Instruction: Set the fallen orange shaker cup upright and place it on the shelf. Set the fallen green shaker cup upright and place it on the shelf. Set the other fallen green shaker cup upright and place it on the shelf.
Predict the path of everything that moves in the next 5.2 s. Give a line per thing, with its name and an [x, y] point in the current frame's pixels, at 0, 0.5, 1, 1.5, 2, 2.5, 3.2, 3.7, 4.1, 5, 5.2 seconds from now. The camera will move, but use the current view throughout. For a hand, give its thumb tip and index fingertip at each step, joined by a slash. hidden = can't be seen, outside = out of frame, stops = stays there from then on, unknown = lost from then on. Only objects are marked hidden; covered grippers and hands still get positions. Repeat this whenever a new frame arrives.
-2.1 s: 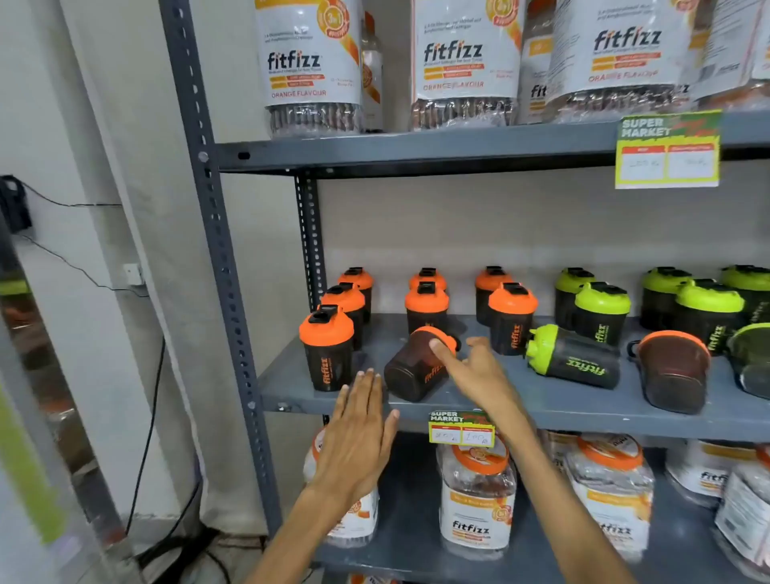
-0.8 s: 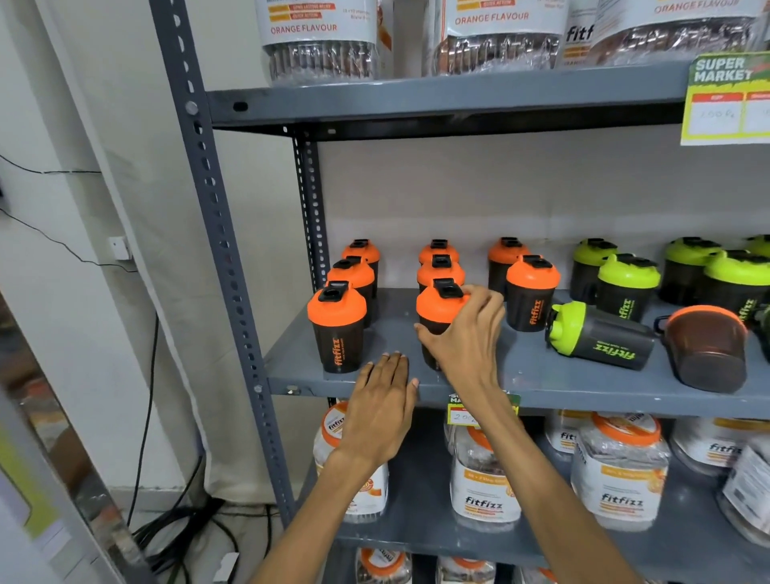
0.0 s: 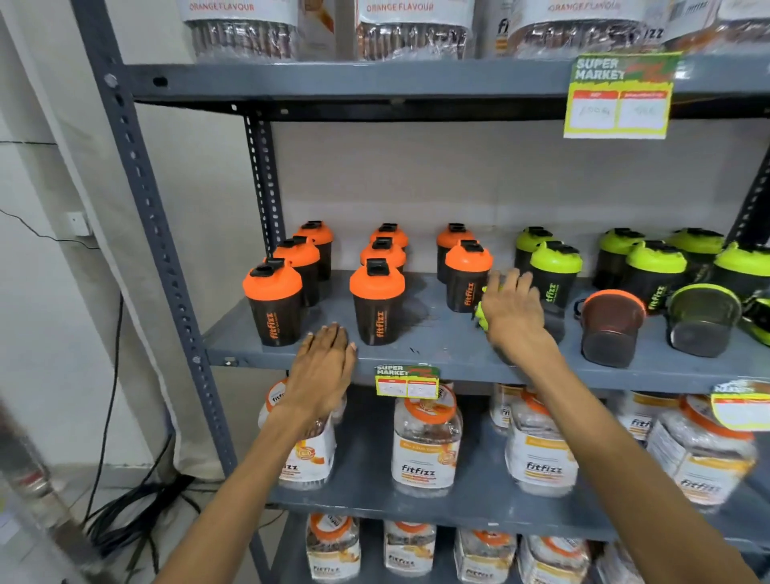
black shaker cup with green lid: [520, 320] [527, 292] [548, 298] stops
black shaker cup with orange lid: [611, 328] [611, 328] [611, 328] [608, 325] [621, 321] [488, 299] [472, 304] stops
left hand: [349, 344]/[342, 328] [348, 350]/[343, 332] [349, 349]/[344, 330] [348, 348]/[343, 332] [347, 350]/[343, 334] [348, 349]/[343, 332] [367, 357]/[355, 338] [639, 364]/[621, 338] [651, 342]/[628, 332] stops
right hand: [494, 322]/[505, 271] [510, 316]/[537, 262] [531, 303]/[579, 271] [599, 304]/[655, 324] [600, 322]/[661, 331] [459, 320]/[521, 294] [484, 338]/[521, 320] [712, 335]/[737, 324] [712, 299]/[762, 320] [688, 325]/[743, 301] [678, 332]/[735, 312]

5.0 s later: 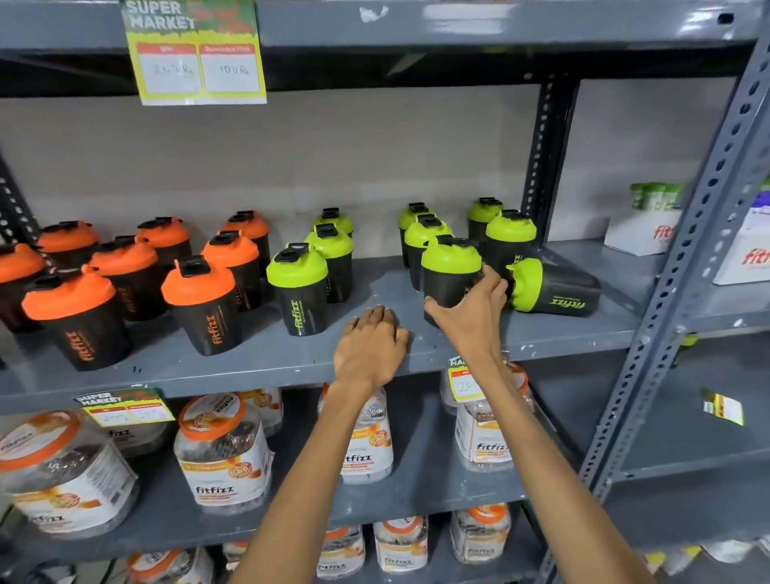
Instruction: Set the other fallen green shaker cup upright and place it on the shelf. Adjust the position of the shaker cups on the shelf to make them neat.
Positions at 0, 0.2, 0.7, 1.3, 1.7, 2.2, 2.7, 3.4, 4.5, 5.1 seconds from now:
black shaker cup with green lid: [553, 289] [553, 289] [564, 286] [535, 285] [538, 277] [552, 277] [545, 268] [548, 270] [543, 277] [543, 277]
left hand: [400, 328]/[389, 320] [400, 328]/[390, 319] [420, 324]/[414, 328] [425, 327]/[412, 314] [426, 327]/[413, 314] [462, 313]/[408, 296] [479, 295]/[419, 286] [482, 298]/[429, 279] [425, 370]/[380, 344] [239, 315]/[152, 314]
right hand: [425, 301]/[479, 271] [421, 309]/[474, 282] [524, 313]/[537, 245] [556, 312]/[548, 256] [523, 293]/[554, 270] [540, 304]/[595, 272] [518, 294]/[578, 269] [519, 299]/[576, 272] [485, 353]/[497, 331] [268, 319]/[338, 288]

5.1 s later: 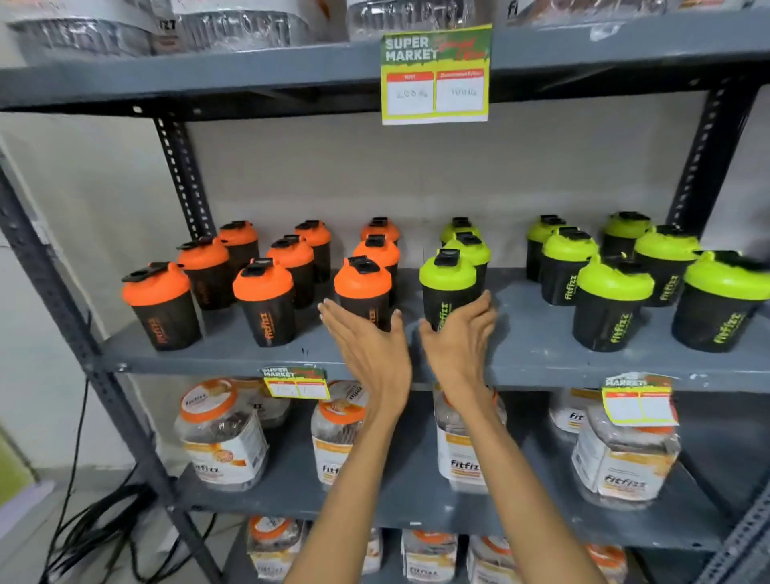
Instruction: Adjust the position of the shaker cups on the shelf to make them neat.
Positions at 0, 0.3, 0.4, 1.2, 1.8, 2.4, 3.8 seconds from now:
black shaker cup with green lid: [449, 290] [447, 287] [448, 287] [476, 296] [476, 303] stops
black shaker cup with orange lid: [363, 295] [363, 293] [365, 293] [375, 297] [376, 305] stops
black shaker cup with orange lid: [161, 306] [161, 306] [161, 306] [161, 306] [161, 306] [161, 306] [185, 303]
left hand: [397, 312]/[326, 304] [397, 310]/[332, 297] [394, 312]/[335, 294] [403, 324]/[359, 294] [397, 329]/[334, 306] [195, 346]/[116, 333] [180, 328]/[135, 309]
right hand: [421, 319]/[489, 295] [419, 312]/[474, 292] [422, 314]/[472, 293] [453, 328]/[495, 302] [450, 333]/[510, 304] [275, 349]/[295, 322] [234, 331]/[278, 307]

